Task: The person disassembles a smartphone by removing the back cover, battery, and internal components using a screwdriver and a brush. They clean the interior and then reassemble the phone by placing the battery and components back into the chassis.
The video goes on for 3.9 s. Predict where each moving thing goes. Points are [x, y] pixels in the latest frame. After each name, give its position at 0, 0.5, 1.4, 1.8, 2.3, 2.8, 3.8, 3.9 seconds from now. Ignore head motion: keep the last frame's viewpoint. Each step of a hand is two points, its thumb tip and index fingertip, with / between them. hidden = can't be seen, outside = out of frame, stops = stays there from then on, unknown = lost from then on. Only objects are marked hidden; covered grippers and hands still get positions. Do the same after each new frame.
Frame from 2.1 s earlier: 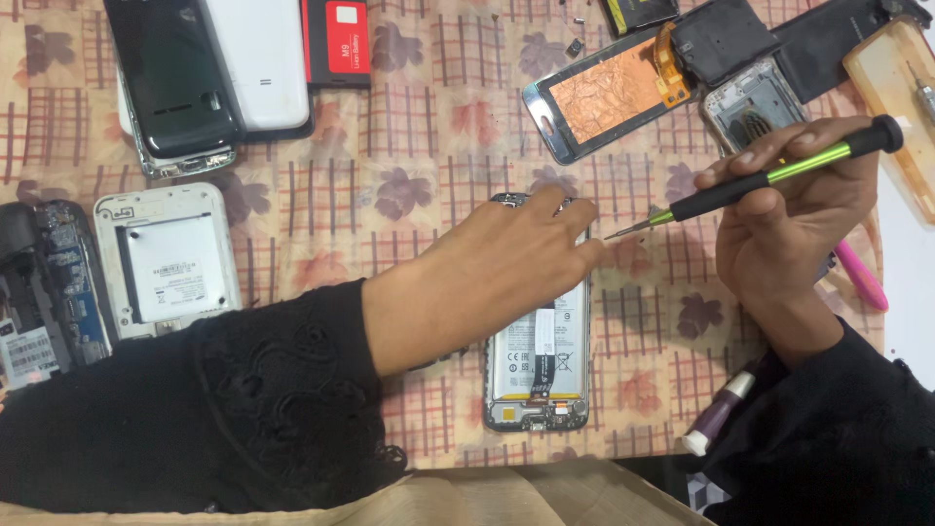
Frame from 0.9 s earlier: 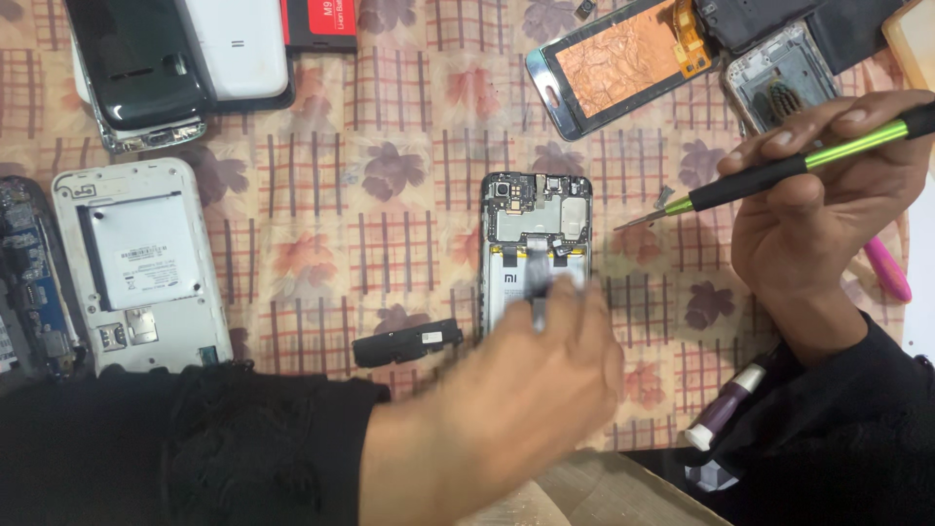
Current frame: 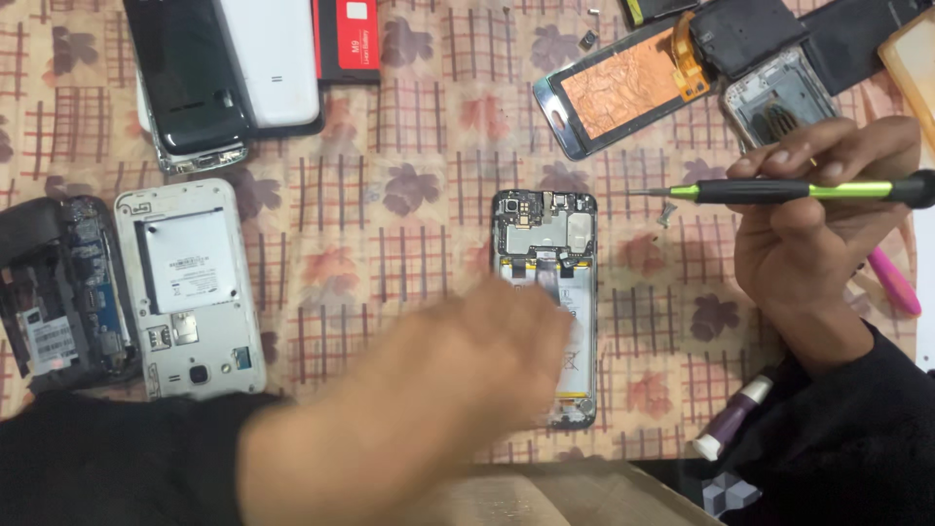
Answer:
green and black screwdriver: [789, 190] [768, 185] [801, 171] [815, 154] [705, 152] [691, 149] [702, 176] [702, 176]
pink and yellow toothbrush: [877, 263] [877, 263] [877, 263] [877, 263] [877, 263] [877, 263] [877, 263] [822, 197]
white Mi battery: [570, 324] [570, 324] [556, 320] [306, 166] [295, 171] [286, 175] stops
phone motherboard: [545, 226] [545, 226] [545, 226] [545, 226] [545, 226] [566, 215] [353, 204] [340, 214]
left hand: [495, 363]/[506, 345] [478, 261]/[517, 227] [586, 248]/[572, 237] [326, 28]/[313, 28] [356, 152]/[352, 87] [557, 274]/[569, 178] [375, 205]/[366, 185] [353, 211]/[348, 193]
right hand: [792, 199]/[826, 164] [772, 198]/[804, 171] [832, 181]/[839, 168] [872, 157]/[817, 150] [686, 163]/[707, 136] [677, 167]/[694, 127] [823, 127]/[827, 128] [811, 140]/[818, 140]

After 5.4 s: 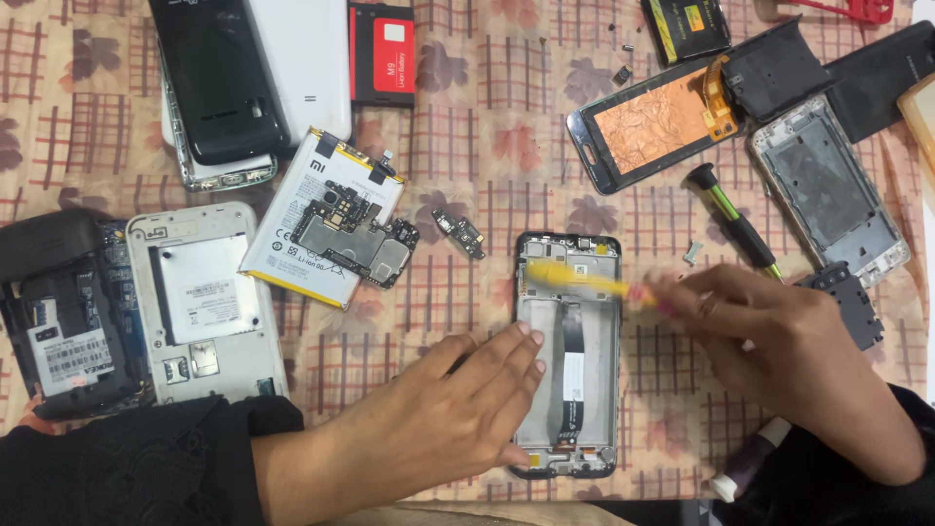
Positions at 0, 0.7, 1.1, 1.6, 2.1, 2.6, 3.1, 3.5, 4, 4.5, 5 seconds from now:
pink and yellow toothbrush: [650, 297] [733, 268] [720, 382] [675, 360] [703, 441] [668, 433] [819, 238] [813, 147] [761, 187] [773, 186] [773, 186]
white Mi battery: [321, 219] [321, 219] [321, 219] [321, 219] [321, 219] [321, 219] [321, 219] [321, 219] [333, 246] [511, 210] [567, 301]
phone motherboard: [355, 235] [355, 235] [355, 235] [355, 235] [355, 235] [355, 235] [355, 235] [355, 235] [355, 235] [528, 340] [504, 316]
left hand: [523, 464]/[522, 364] [518, 460]/[518, 359] [512, 478]/[519, 360] [508, 489]/[516, 361] [513, 517]/[588, 381] [527, 515]/[581, 379] [523, 502]/[575, 370] [354, 335]/[406, 187] [296, 324]/[362, 132] [486, 229]/[575, 150] [549, 380]/[606, 212]
right hand: [681, 309]/[651, 296] [766, 297]/[744, 281] [759, 385]/[743, 394] [726, 373]/[701, 366] [722, 419]/[692, 433] [743, 394]/[663, 408] [801, 248]/[777, 238] [813, 159]/[820, 135] [773, 172]/[774, 154] [620, 411]/[564, 400] [608, 393]/[561, 385]

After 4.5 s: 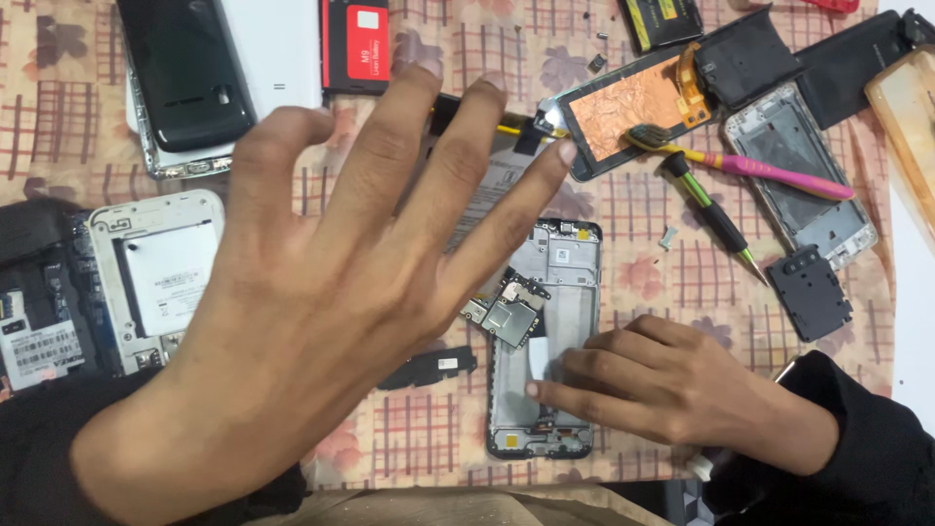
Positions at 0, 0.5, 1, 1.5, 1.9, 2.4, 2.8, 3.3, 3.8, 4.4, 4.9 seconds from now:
white Mi battery: [482, 183] [547, 285] [504, 276] [565, 357] [552, 367] [547, 372] [543, 381] [534, 377] stops
phone motherboard: [501, 310] [480, 290] [461, 273] [445, 258] [445, 258] [445, 258] [445, 258] [448, 240] [459, 225] [467, 292] [478, 276]
left hand: [461, 206]/[543, 127] [532, 366]/[583, 197] [485, 359]/[509, 210] [553, 436]/[599, 294] [534, 410]/[565, 300] [519, 380]/[576, 300] [519, 378]/[585, 296] [420, 344]/[508, 276] [447, 333]/[495, 283] [428, 256]/[464, 234] [450, 258]/[469, 253]
right hand: [601, 395]/[545, 383] [591, 379]/[544, 371] [593, 384]/[560, 370] [660, 447]/[628, 436] [633, 436]/[603, 420] [632, 426]/[600, 407] [616, 411]/[578, 392] [613, 402]/[580, 386] [586, 407]/[547, 373] [603, 382]/[570, 304] [607, 378]/[576, 311]

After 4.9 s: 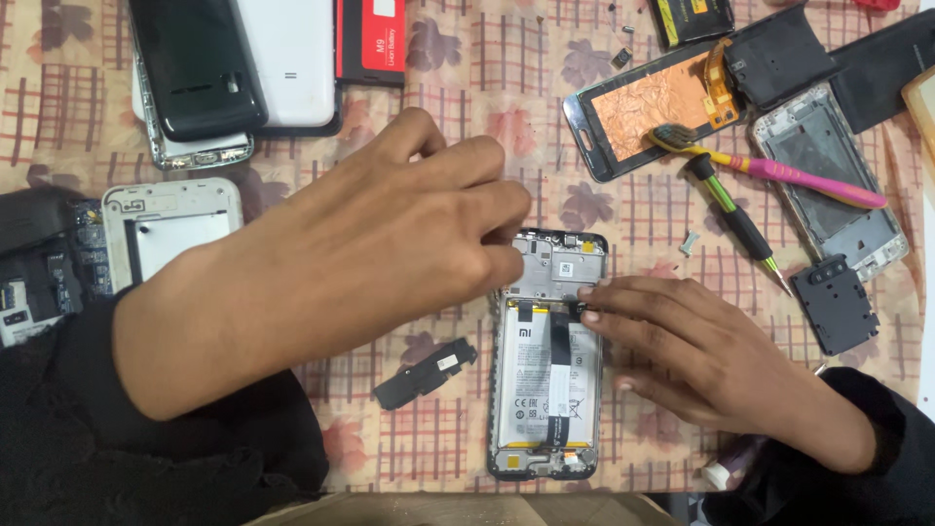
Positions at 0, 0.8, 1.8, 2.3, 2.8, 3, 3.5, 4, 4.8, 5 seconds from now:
phone motherboard: [493, 276] [516, 244] [517, 267] [575, 262] [572, 269] [572, 272] [576, 280] [581, 274] [569, 278] [557, 272]
left hand: [462, 256]/[482, 252] [524, 345]/[517, 207] [500, 258]/[489, 224] [542, 217]/[580, 198] [558, 230]/[596, 204] [533, 245]/[593, 205] [536, 277]/[575, 243] [525, 270]/[580, 234] [496, 262]/[516, 253] [475, 242]/[531, 208]
right hand: [621, 381]/[591, 313] [617, 383]/[584, 322] [613, 379]/[580, 320] [617, 359]/[585, 319] [614, 357]/[590, 316] [615, 359]/[594, 315] [616, 373]/[592, 301] [623, 349]/[596, 296] [663, 359]/[647, 281] [660, 355]/[651, 279]

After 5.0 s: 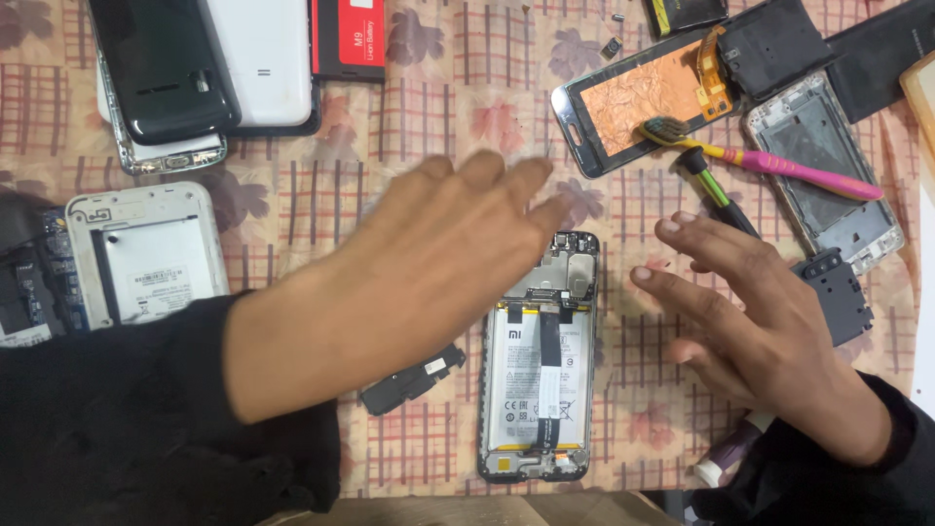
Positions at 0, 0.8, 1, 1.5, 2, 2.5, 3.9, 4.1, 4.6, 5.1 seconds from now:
small charging port board: hidden [459, 235] [461, 239] [445, 249] [427, 262] [413, 253] stops
left hand: [469, 234]/[526, 199] [383, 280]/[438, 235] [439, 242]/[450, 202] [506, 269]/[495, 237] [405, 288]/[368, 252] [512, 325]/[551, 293] [499, 302]/[526, 287] [500, 287]/[545, 263] [511, 296]/[488, 301] [514, 312]/[500, 286]
right hand: [656, 348]/[648, 271] [632, 329]/[624, 303] [634, 330]/[625, 303] [626, 332]/[619, 305] [626, 345]/[609, 327] [636, 347]/[603, 324] [638, 353]/[595, 324] [637, 354]/[598, 325] [642, 354]/[592, 319] [641, 355]/[591, 318]

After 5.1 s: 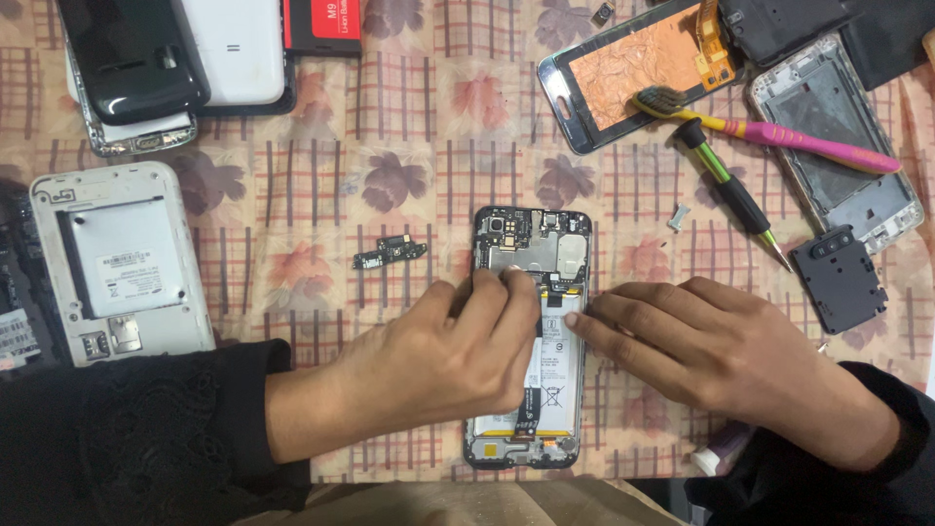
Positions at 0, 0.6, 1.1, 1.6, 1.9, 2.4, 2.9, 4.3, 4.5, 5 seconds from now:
small charging port board: [390, 253] [390, 253] [390, 253] [390, 253] [390, 253] [390, 253] [390, 253] [390, 253] [415, 259] [467, 271]
smartphone chassis with flex cable: [527, 338] [527, 338] [527, 338] [527, 338] [527, 338] [527, 338] [527, 338] [527, 338] [538, 338] [537, 297]
left hand: [503, 310]/[489, 284] [497, 320]/[515, 280] [500, 317]/[494, 294] [500, 308]/[497, 294] [512, 309]/[507, 285] [476, 294]/[501, 278] [480, 301]/[501, 277] [398, 336]/[455, 254] [351, 262]/[384, 218] [425, 281]/[427, 236]
right hand: [636, 351]/[584, 314] [590, 414]/[581, 356] [596, 412]/[574, 352] [600, 420]/[569, 349] [598, 421]/[589, 364] [600, 410]/[575, 355] [602, 399]/[569, 346] [592, 457]/[559, 401] [592, 465]/[553, 418] [580, 427]/[557, 373]

